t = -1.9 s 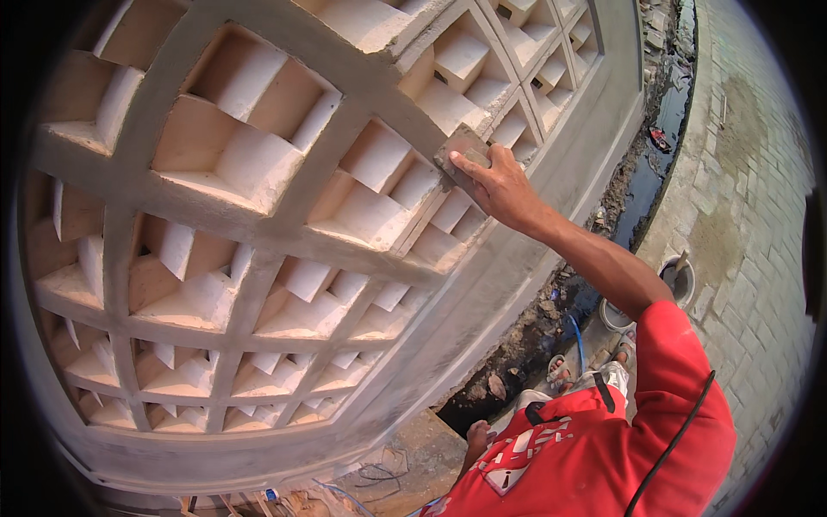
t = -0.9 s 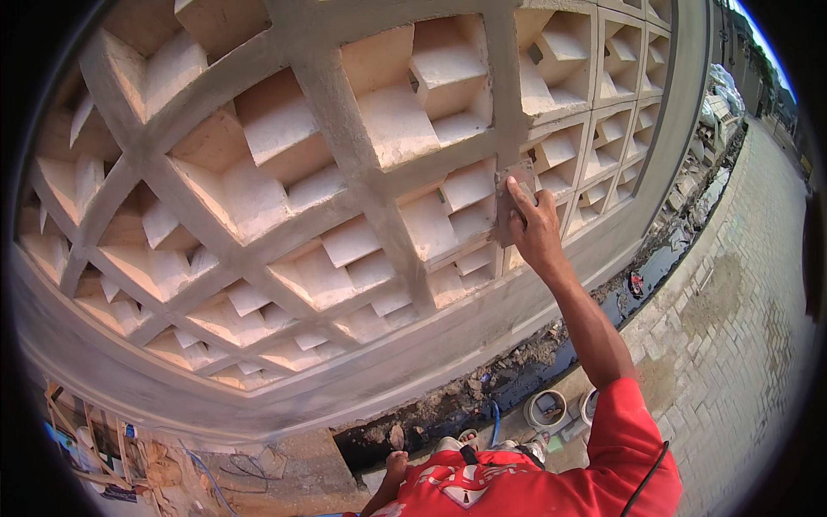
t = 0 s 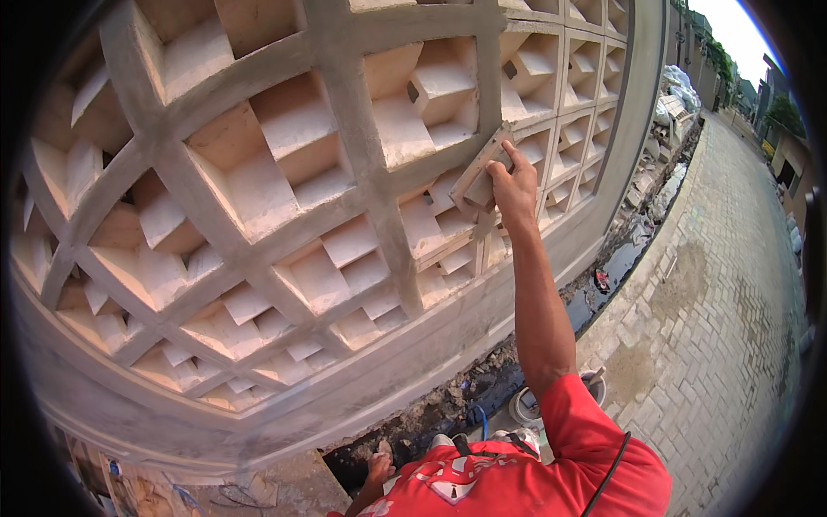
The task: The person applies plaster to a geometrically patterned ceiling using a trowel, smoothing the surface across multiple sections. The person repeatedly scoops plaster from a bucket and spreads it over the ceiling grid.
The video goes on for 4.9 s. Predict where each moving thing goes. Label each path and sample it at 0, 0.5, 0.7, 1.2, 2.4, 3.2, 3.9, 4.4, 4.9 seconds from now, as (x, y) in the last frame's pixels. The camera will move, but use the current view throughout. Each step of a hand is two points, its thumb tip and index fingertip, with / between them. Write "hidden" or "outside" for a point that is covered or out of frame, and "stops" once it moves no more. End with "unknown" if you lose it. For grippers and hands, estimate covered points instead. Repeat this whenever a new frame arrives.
rectangular metal plastering trowel: (483, 173) (513, 132) (505, 124) (503, 74) (546, 97) (532, 96) (528, 124) (520, 128) (531, 126)
left hand: (392, 456)/(390, 453) (400, 458)/(397, 457) (401, 468)/(398, 468) (410, 453)/(406, 455) (427, 442)/(428, 448) (434, 442)/(433, 450) (433, 439)/(433, 445) stops
right hand: (487, 168)/(500, 145) (519, 141)/(520, 101) (511, 139)/(505, 100) (516, 83)/(505, 44) (547, 78)/(522, 58) (540, 79)/(523, 71) (520, 101)/(503, 101) (505, 107)/(494, 111) (527, 97)/(510, 94)

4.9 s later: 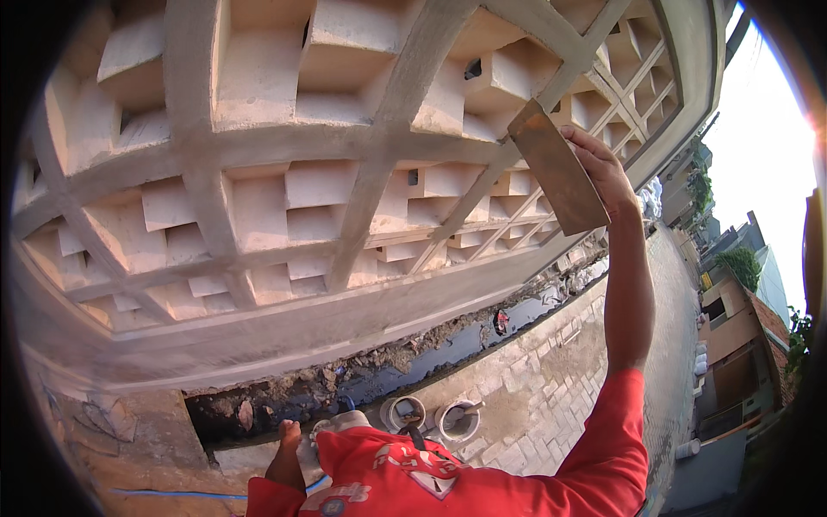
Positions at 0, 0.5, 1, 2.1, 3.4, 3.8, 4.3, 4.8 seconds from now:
rectangular metal plastering trowel: (558, 168) (530, 159) (533, 237) (474, 201) (477, 197) (470, 196) (468, 189) (446, 169)
left hand: (295, 421)/(294, 424) (306, 431)/(306, 436) (304, 436)/(302, 436) (271, 443)/(270, 442) (272, 432)/(272, 433) (270, 429)/(269, 430) (265, 427)/(263, 430) (242, 427)/(239, 425)
right hand: (573, 143)/(556, 132) (531, 131)/(511, 128) (559, 230)/(540, 189) (469, 198)/(497, 176) (478, 191)/(500, 174) (477, 190)/(497, 172) (483, 185)/(500, 175) (445, 177)/(470, 163)

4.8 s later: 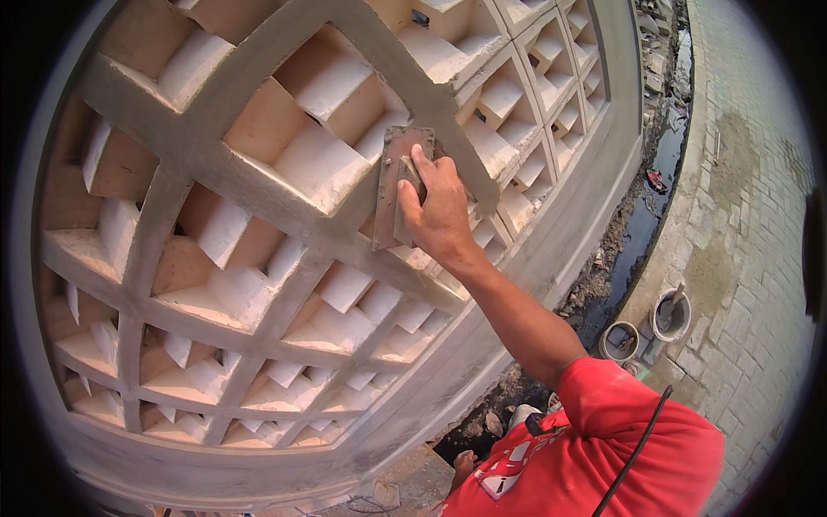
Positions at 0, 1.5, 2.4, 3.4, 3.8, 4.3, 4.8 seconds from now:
rectangular metal plastering trowel: (402, 186) (432, 135) (614, 296) (598, 221) (657, 349) (619, 348) (633, 330)
left hand: (473, 447)/(471, 447) (494, 443)/(495, 443) (497, 437)/(494, 439) (608, 469)/(605, 470) (596, 469)/(590, 469) (597, 461)/(580, 467) (594, 460)/(580, 465)
right hand: (407, 193)/(416, 156) (405, 122)/(386, 128) (616, 283)/(607, 276) (606, 206)/(598, 210) (659, 335)/(656, 338) (613, 352)/(616, 352) (641, 323)/(635, 326)

